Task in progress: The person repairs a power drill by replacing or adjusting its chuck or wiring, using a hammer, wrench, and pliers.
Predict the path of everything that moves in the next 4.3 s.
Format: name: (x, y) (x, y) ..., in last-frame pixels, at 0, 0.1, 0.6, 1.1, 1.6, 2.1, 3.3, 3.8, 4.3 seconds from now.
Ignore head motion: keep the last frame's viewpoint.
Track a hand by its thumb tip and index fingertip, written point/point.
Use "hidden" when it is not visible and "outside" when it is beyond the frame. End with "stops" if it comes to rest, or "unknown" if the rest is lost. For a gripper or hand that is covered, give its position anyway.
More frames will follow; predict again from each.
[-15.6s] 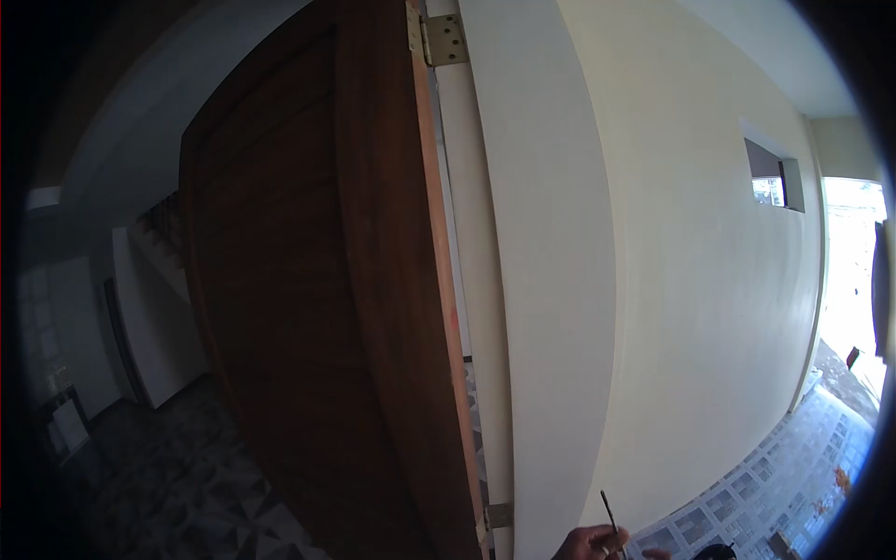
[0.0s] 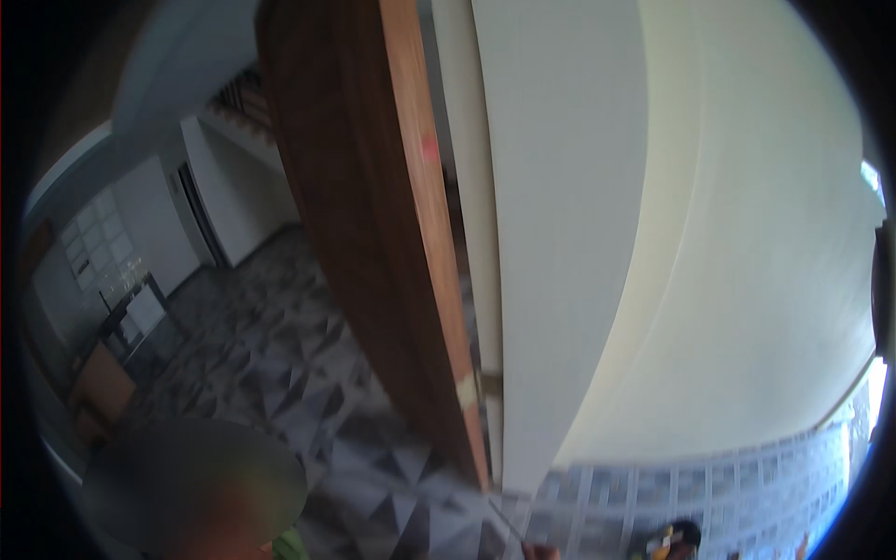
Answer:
red-handled screwdriver: hidden (520, 549) outside outside outside outside outside outside (690, 558)

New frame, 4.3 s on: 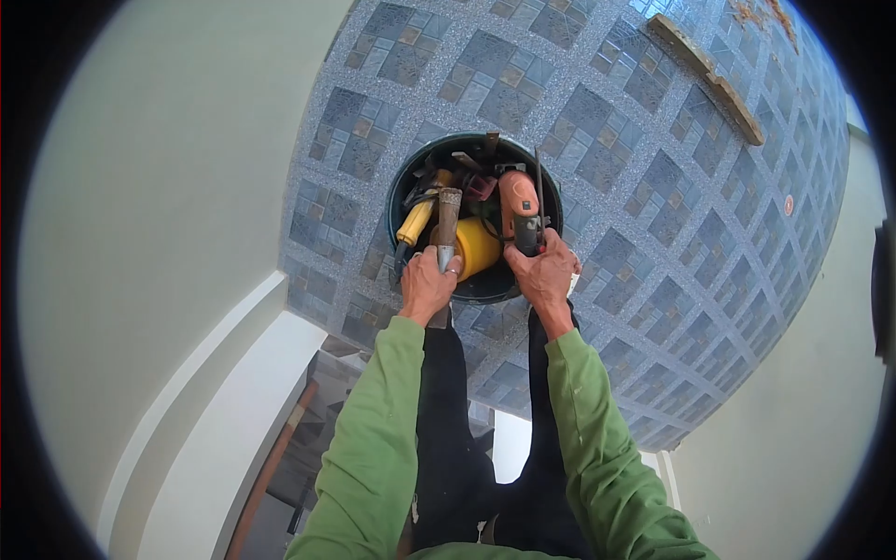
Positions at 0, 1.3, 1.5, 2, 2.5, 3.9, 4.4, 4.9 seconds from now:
wooden-handled chisel: (444, 258) (551, 244) (549, 232) (546, 224) stops
orange jigsaw: (519, 207) (606, 203) stops
yellow corded power drill: (419, 216) (419, 216) (419, 216) (419, 216) (419, 216) (429, 220) (449, 255) (534, 322)
left hand: (455, 257)/(435, 257) (559, 247)/(543, 246) (557, 232)/(542, 233) (554, 229)/(543, 225) (557, 347)/(550, 333) (510, 332)/(503, 330) (502, 340)/(503, 344) (440, 327)/(479, 313)
right hand: (511, 247)/(532, 242) (622, 227)/(616, 224) (615, 227)/(611, 224) (606, 228)/(603, 237) (600, 233)/(615, 243) (410, 213)/(419, 217) (468, 316)/(467, 294) (548, 410)/(530, 369)

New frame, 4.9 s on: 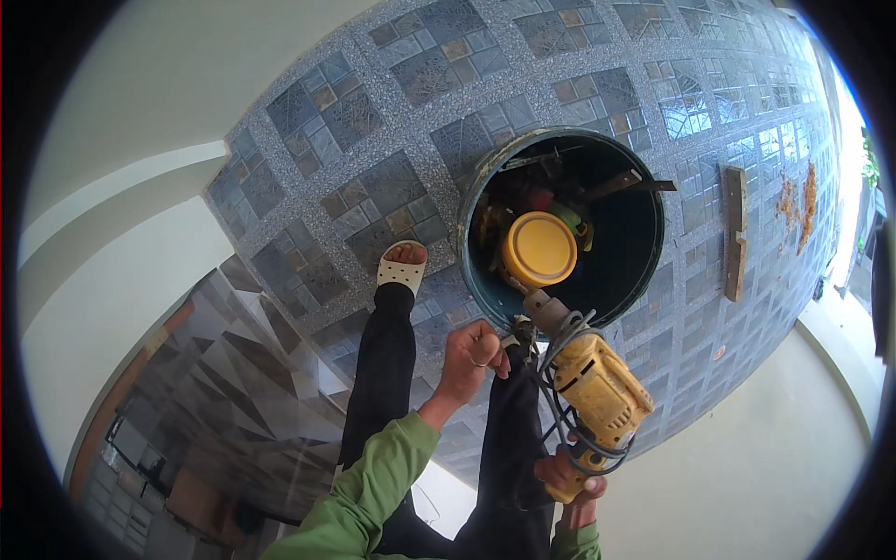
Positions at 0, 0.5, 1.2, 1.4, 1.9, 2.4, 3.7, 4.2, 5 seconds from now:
yellow corded power drill: (594, 385) (467, 407) (480, 419) (486, 420) (493, 421) (461, 411) (527, 363) (535, 367) (530, 385)
yellow lidded plastic tub: (539, 251) (539, 251) (539, 251) (539, 251) (539, 251) (539, 242) (592, 368) (592, 376) (592, 376)
left hand: (489, 350)/(513, 343) (454, 329)/(508, 344) (472, 351)/(511, 361) (485, 360)/(511, 375) (495, 370)/(528, 381) (490, 391)/(501, 395) (564, 354)/(554, 357) (570, 355)/(559, 361) (555, 382)/(554, 372)
right hand: (591, 484)/(570, 434) (483, 482)/(492, 448) (524, 385)/(529, 366) (537, 375)/(539, 360) (540, 397)/(550, 392) (508, 264)/(554, 215) (580, 363)/(611, 370) (555, 375)/(561, 368) (567, 379)/(563, 374)

